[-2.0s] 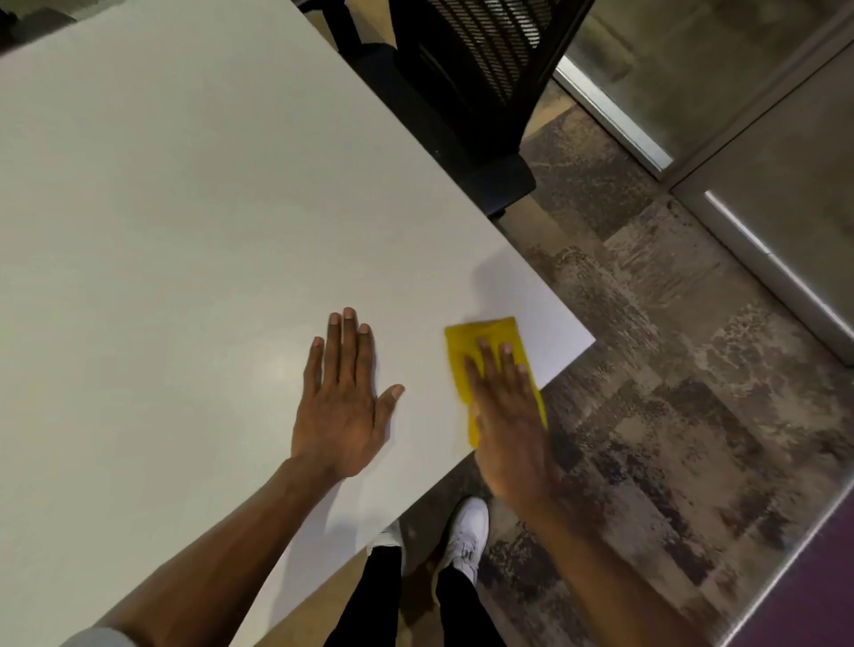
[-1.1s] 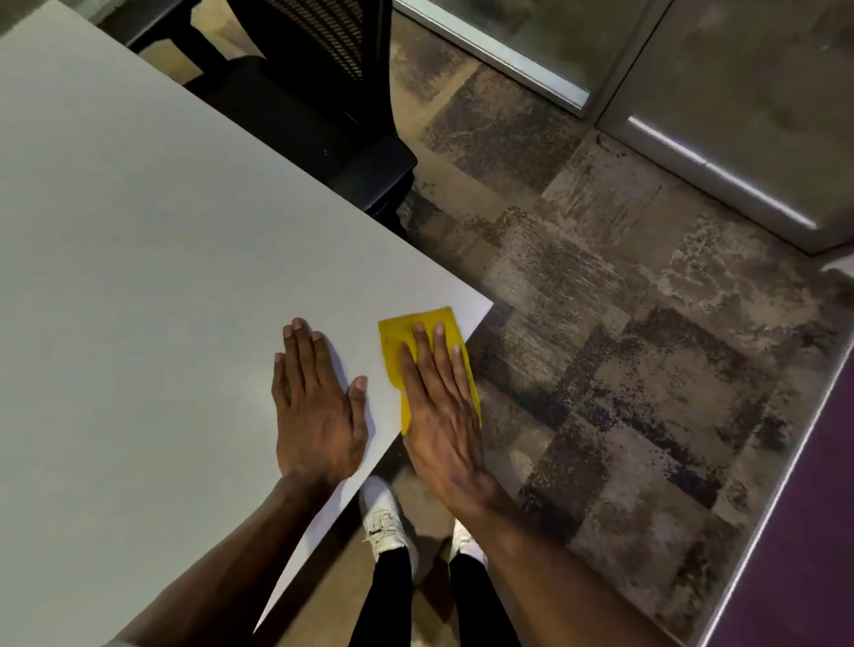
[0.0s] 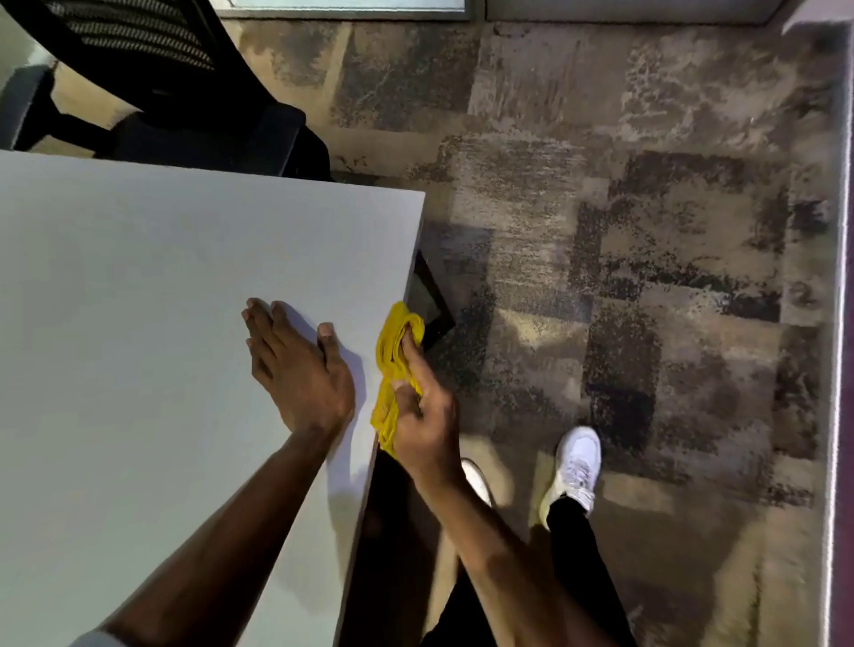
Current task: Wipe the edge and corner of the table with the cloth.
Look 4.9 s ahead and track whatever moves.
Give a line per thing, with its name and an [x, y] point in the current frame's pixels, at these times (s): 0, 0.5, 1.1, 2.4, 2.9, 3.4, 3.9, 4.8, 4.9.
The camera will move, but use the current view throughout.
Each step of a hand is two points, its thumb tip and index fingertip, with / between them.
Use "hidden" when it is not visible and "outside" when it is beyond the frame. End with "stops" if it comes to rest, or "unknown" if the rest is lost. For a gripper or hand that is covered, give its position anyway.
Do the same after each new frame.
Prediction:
yellow cloth: [396, 374] [394, 408] [414, 312] [418, 256] [422, 228] [428, 218] [429, 216] [422, 237] [428, 216]
left hand: [315, 325]/[267, 309] [355, 269]/[295, 243] [371, 261]/[346, 221] stops
right hand: [407, 384]/[408, 334] [410, 413]/[402, 371] [430, 330]/[424, 281] [425, 290]/[435, 238] [423, 263]/[436, 212] [425, 254]/[440, 197] [427, 251]/[440, 192] [427, 263]/[435, 213] [432, 244]/[438, 191]

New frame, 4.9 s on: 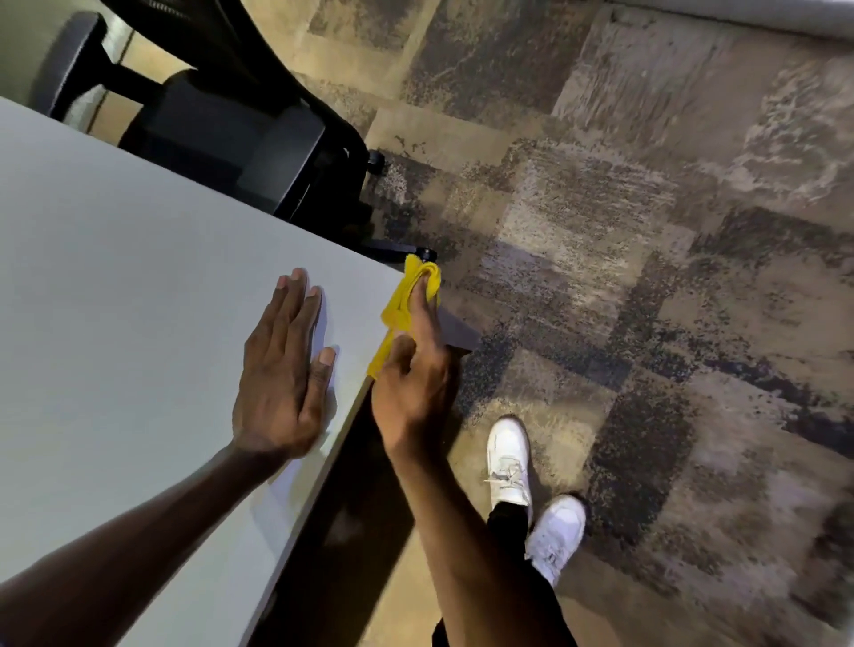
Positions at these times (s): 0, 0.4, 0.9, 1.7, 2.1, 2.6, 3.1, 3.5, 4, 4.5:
yellow cloth: [406, 307] [432, 323] [473, 309] [405, 274] [420, 282] [446, 290] [352, 244] [309, 235] [398, 270] [325, 240]
left hand: [323, 347]/[311, 288] [324, 343]/[306, 281] [326, 332]/[302, 288] [344, 278]/[291, 269] [343, 279]/[289, 272] [346, 281]/[290, 270] [347, 283]/[291, 274] [347, 275]/[292, 273] stops
right hand: [403, 340]/[425, 278] [442, 320]/[427, 272] [485, 307]/[453, 265] [430, 269]/[380, 248] [454, 280]/[402, 255] [473, 280]/[425, 264] [386, 249]/[345, 230] [333, 232]/[296, 216] [431, 274]/[375, 249] [361, 251]/[320, 226]

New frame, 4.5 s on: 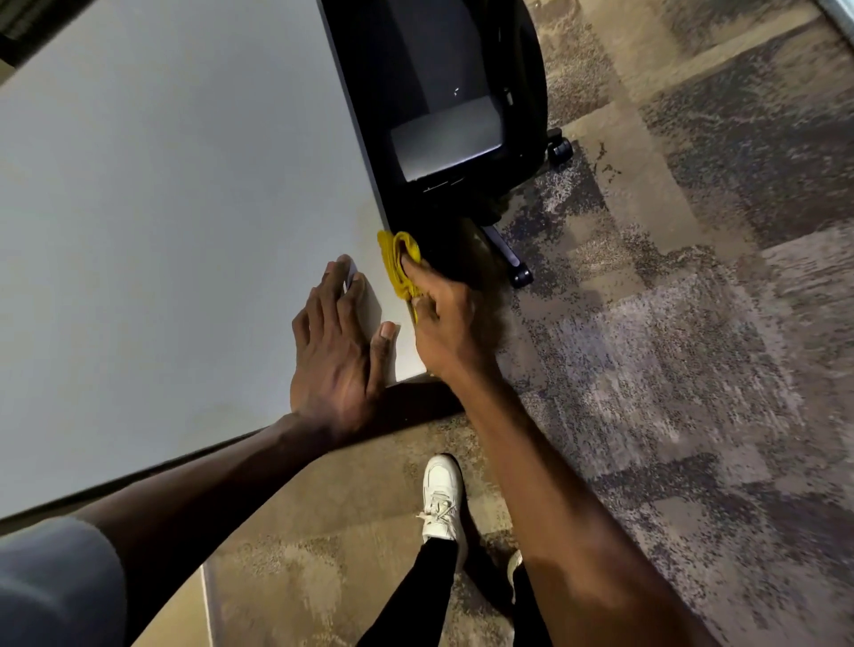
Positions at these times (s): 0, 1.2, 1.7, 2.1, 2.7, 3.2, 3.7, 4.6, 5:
yellow cloth: [400, 269] [413, 394] [367, 407] [299, 428] [406, 385] [347, 388] [225, 417] [220, 337] [250, 333]
left hand: [384, 321]/[354, 272] [365, 329]/[349, 285] [281, 333]/[260, 268] [277, 334]/[260, 273] [274, 333]/[260, 270] [236, 331]/[249, 281] [152, 384]/[147, 325] [125, 394]/[129, 324] [108, 420]/[106, 319]
right hand: [420, 303]/[408, 253] [419, 398]/[449, 349] [373, 408]/[416, 385] [299, 445]/[337, 404] [394, 428]/[394, 355] [349, 426]/[348, 354] [207, 444]/[197, 406] [232, 374]/[196, 319] [273, 373]/[223, 310]

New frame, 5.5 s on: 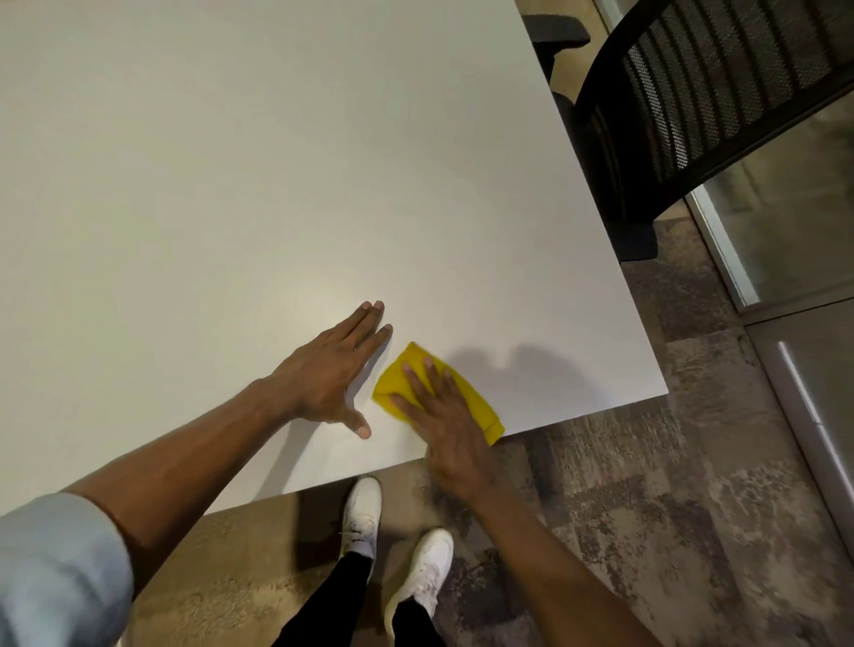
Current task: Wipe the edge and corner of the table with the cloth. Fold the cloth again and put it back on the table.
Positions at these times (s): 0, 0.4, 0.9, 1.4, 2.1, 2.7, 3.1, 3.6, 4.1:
yellow cloth: [435, 394] [406, 467] [457, 527] [378, 593] outside outside outside [1, 223] [36, 240]
left hand: [380, 430]/[383, 316] [360, 426]/[370, 399] [436, 470]/[410, 486] [343, 555]/[330, 548] outside outside outside outside [19, 305]/outside
right hand: [435, 421]/[397, 389] [445, 487]/[414, 440] [480, 552]/[471, 499] [425, 537]/[466, 484] [80, 369]/[57, 366] [12, 245]/outside outside [100, 256]/[87, 253] [60, 284]/[64, 224]

